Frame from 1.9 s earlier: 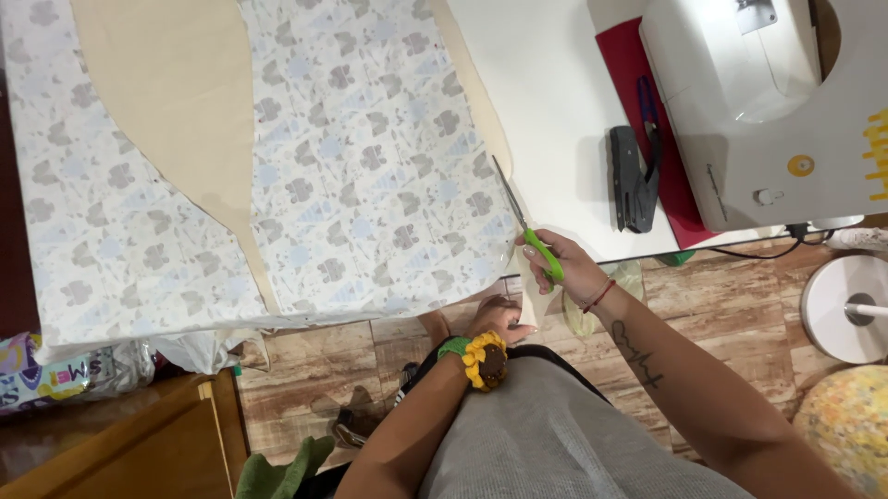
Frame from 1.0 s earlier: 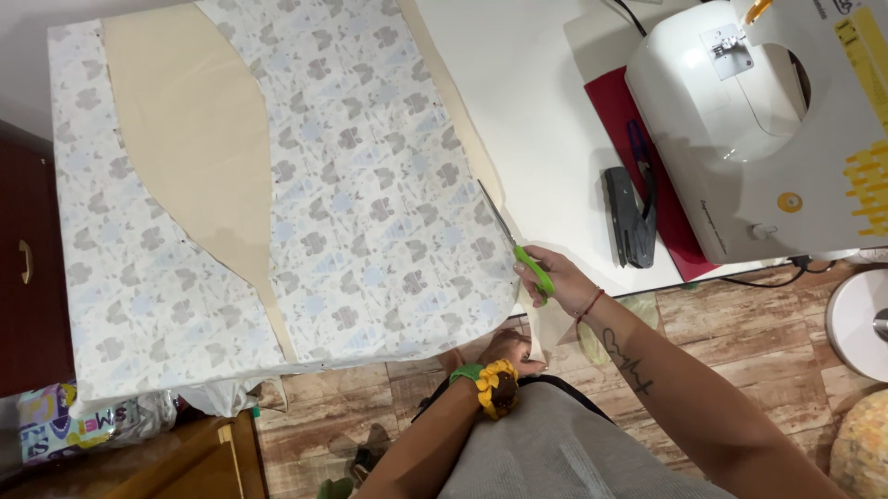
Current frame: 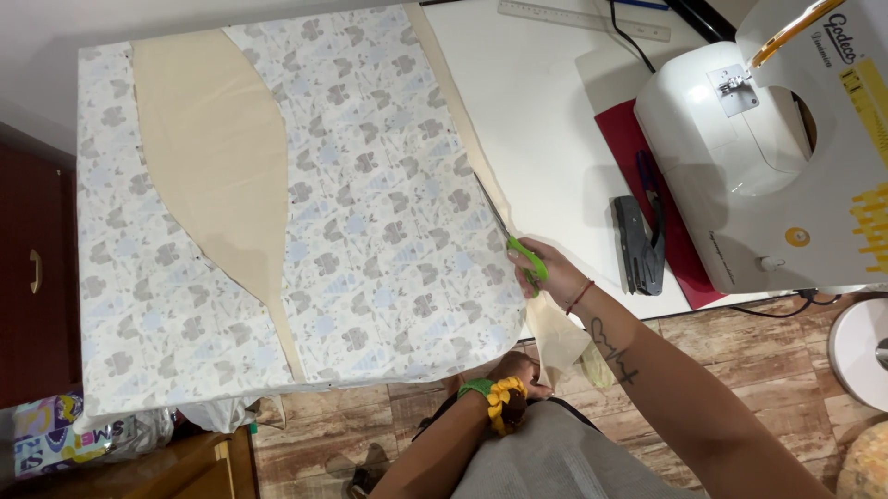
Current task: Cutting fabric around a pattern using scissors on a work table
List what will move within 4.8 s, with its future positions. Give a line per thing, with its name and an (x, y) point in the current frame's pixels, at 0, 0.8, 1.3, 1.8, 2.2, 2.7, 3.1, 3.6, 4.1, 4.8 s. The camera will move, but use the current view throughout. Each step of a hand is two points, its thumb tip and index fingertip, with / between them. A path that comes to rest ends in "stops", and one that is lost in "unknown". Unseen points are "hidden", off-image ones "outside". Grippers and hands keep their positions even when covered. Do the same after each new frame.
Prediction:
green-handled scissors: (512, 240) (551, 275) (531, 321) (608, 270) (606, 237) (560, 238) (515, 221) (497, 209) (499, 210) (489, 188)
printed fabric with pinned beige layers: (291, 205) (297, 212) (300, 210) (300, 205) (296, 175) (296, 175) (284, 162) (282, 156) (280, 162) (282, 169)
left hand: (550, 394)/(527, 386) (448, 373)/(468, 366) (346, 386)/(351, 419) (349, 403)/(332, 392) (391, 323)/(376, 318) (497, 249)/(496, 245) (496, 243)/(499, 241) stops
right hand: (507, 252)/(502, 254) (547, 298)/(545, 281) (539, 324)/(539, 311) (613, 276)/(613, 258) (611, 268)/(612, 230) (573, 246)/(555, 253) (523, 226)/(511, 243) (497, 220)/(489, 224) (495, 227)/(490, 225) (482, 197)/(481, 200)

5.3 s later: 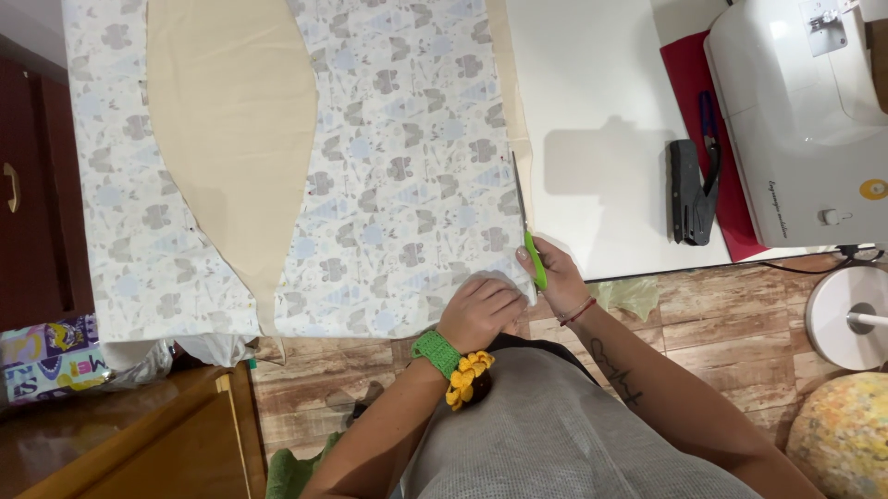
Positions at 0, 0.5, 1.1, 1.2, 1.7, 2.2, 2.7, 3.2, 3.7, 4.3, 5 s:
green-handled scissors: (527, 231) (522, 202) (526, 200) (525, 194) (523, 168) (525, 165) (521, 144) (518, 125) (518, 121) (510, 94) (509, 68)
printed fabric with pinned beige layers: (298, 166) (297, 169) (296, 170) (297, 169) (294, 167) (301, 168) (299, 170) (301, 170) (301, 163) (302, 144) (310, 151)
right hand: (525, 247)/(519, 243) (509, 213)/(504, 215) (520, 215)/(516, 216) (517, 207)/(513, 207) (516, 187)/(512, 190) (517, 179)/(514, 183) (510, 156)/(507, 165) (509, 140)/(506, 146) (509, 137)/(508, 145) (502, 107)/(499, 118) (499, 75)/(493, 84)

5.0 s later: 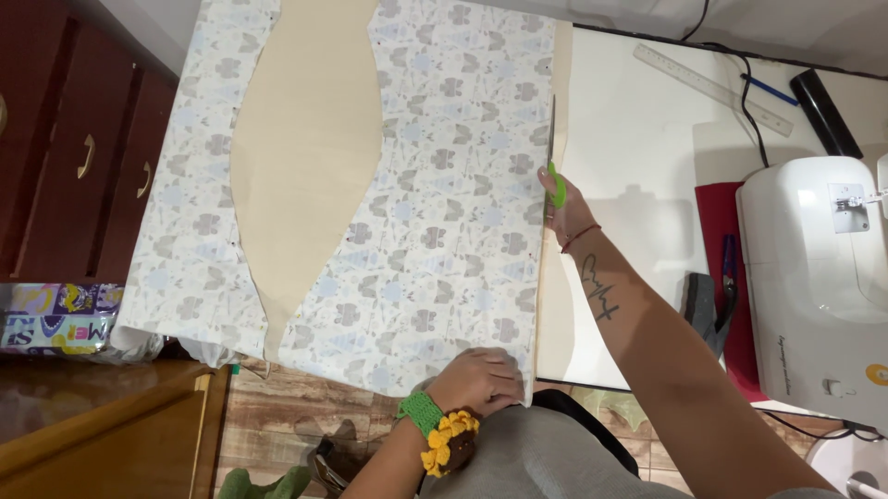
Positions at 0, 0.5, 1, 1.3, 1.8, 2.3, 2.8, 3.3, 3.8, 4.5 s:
green-handled scissors: (551, 164) (549, 161) (552, 135) (551, 141) (615, 240) (553, 249) (624, 341) (616, 330) (600, 352) (634, 339)
printed fabric with pinned beige layers: (358, 194) (360, 193) (359, 198) (359, 198) (355, 179) (359, 165) (364, 171) (357, 181) (355, 163) (335, 175)
left hand: (521, 393)/(520, 398) (521, 389)/(519, 394) (520, 390)/(523, 396) (519, 391)/(522, 397) (459, 335)/(461, 322) (391, 285)/(375, 243) (390, 379)/(378, 331) (303, 266)/(276, 231) (290, 291)/(266, 261) (563, 335)/(566, 300)
right hand: (540, 169)/(534, 173) (536, 166)/(555, 194) (540, 137)/(541, 153) (538, 144)/(553, 173) (583, 262)/(601, 236) (549, 267)/(558, 247) (616, 364)/(631, 342) (597, 354)/(623, 330) (593, 376)/(607, 348) (634, 357)/(610, 347)

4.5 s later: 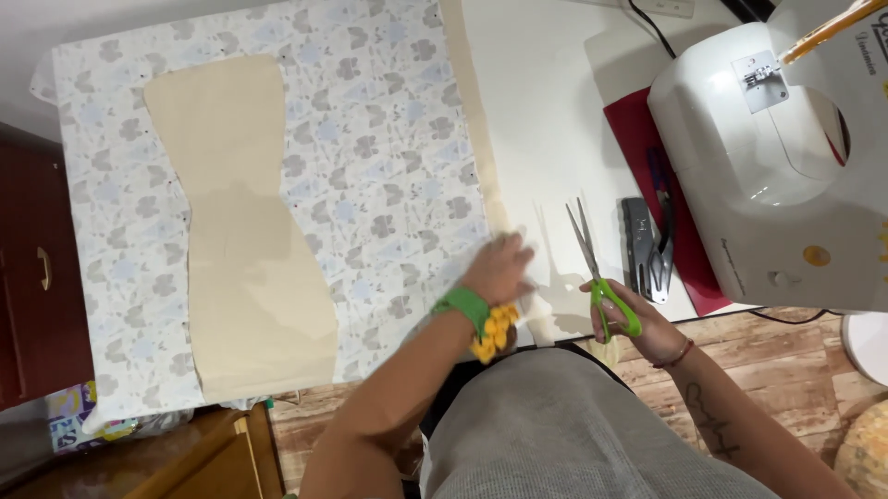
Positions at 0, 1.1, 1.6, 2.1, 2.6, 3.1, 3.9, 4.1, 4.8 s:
green-handled scissors: (597, 277) (508, 248) (498, 230) (498, 232) (489, 208) (492, 206) (479, 182) (483, 183) (481, 161)
left hand: (540, 290)/(535, 255) (545, 372)/(580, 357) (467, 272)/(484, 258) (454, 204)/(432, 163) (452, 203)/(428, 163) (431, 197)/(416, 162) (423, 198)/(410, 161) stops
right hand: (599, 295)/(579, 290) (511, 262)/(505, 270) (493, 243)/(491, 246) (489, 246)/(489, 246) (481, 220)/(481, 224) (482, 221)/(483, 222) (467, 190)/(470, 196) (473, 196)/(475, 198) (468, 169)/(474, 181)

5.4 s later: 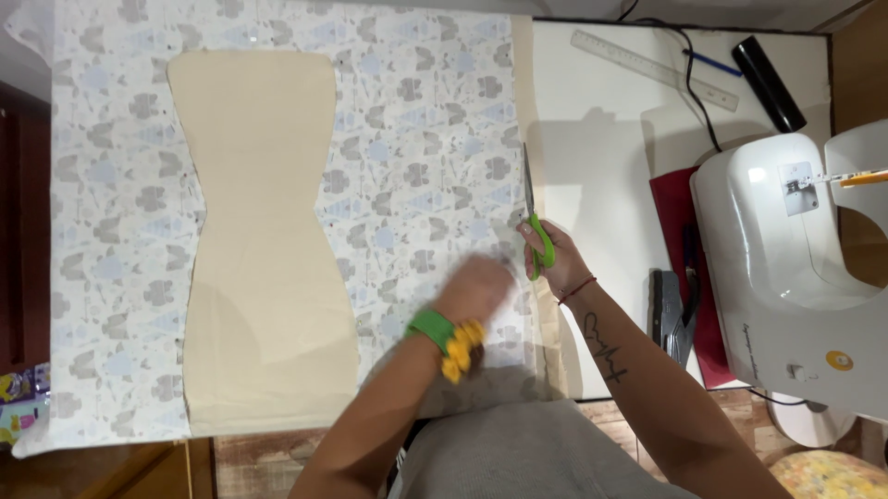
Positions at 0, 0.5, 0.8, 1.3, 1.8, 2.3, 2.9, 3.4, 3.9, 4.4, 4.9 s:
green-handled scissors: (533, 215) (531, 195) (531, 192) (528, 176) (525, 173) (524, 156) (523, 134) (521, 108) (524, 101) (523, 83) (579, 150)
left hand: (508, 291)/(508, 284) (552, 366)/(570, 337) (552, 371)/(570, 341) (549, 373)/(566, 344) (546, 377)/(564, 354) (543, 377)/(564, 357) (543, 378)/(563, 362) (542, 376)/(562, 365) (548, 370)/(563, 368) (549, 370)/(563, 369) (468, 306)/(485, 277)
right hand: (521, 224)/(519, 234) (520, 200)/(517, 211) (518, 200)/(518, 212) (514, 182)/(515, 199) (511, 182)/(509, 194) (511, 163)/(508, 178) (509, 141)/(505, 155) (511, 107)/(500, 130) (509, 101)/(503, 123) (509, 81)/(504, 106) (554, 159)/(562, 151)

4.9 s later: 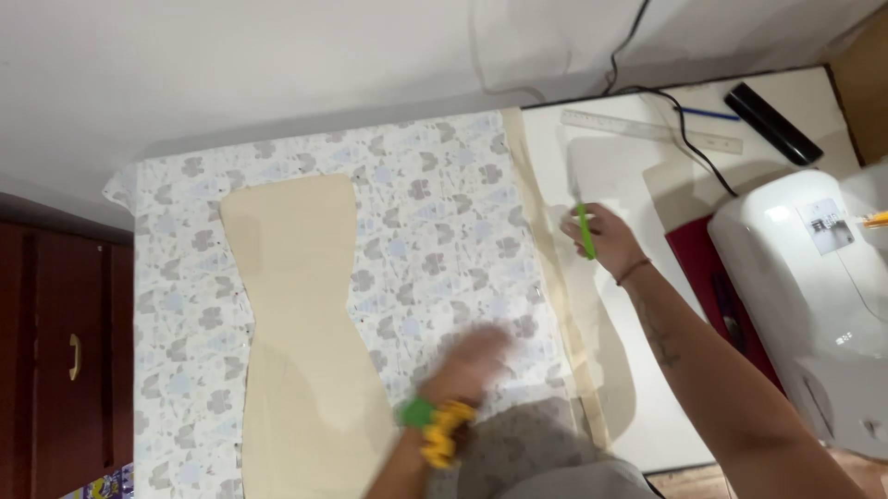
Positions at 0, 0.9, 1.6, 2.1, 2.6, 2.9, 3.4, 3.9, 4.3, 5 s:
green-handled scissors: (581, 213) (604, 262) (598, 196) (547, 188) (518, 162) (513, 155) (512, 147) (514, 146) (506, 121) (503, 109)
printed fabric with pinned beige layers: (339, 312) (330, 248) (324, 203) (310, 204) stops
left hand: (497, 379)/(511, 347) (362, 343)/(338, 309) (372, 246)/(357, 216) (537, 260)/(548, 244) (565, 299)/(584, 256) (565, 295)/(578, 260) (566, 290)/(576, 260) (568, 292)/(583, 264) (569, 290)/(584, 269) (570, 289)/(584, 273)
right hand: (558, 227)/(567, 216) (606, 279)/(611, 258) (586, 226)/(592, 198) (549, 195)/(543, 218) (512, 170)/(510, 184) (509, 158)/(507, 172) (508, 153)/(504, 167) (508, 153)/(506, 165) (505, 129)/(500, 142) (496, 115)/(494, 127)

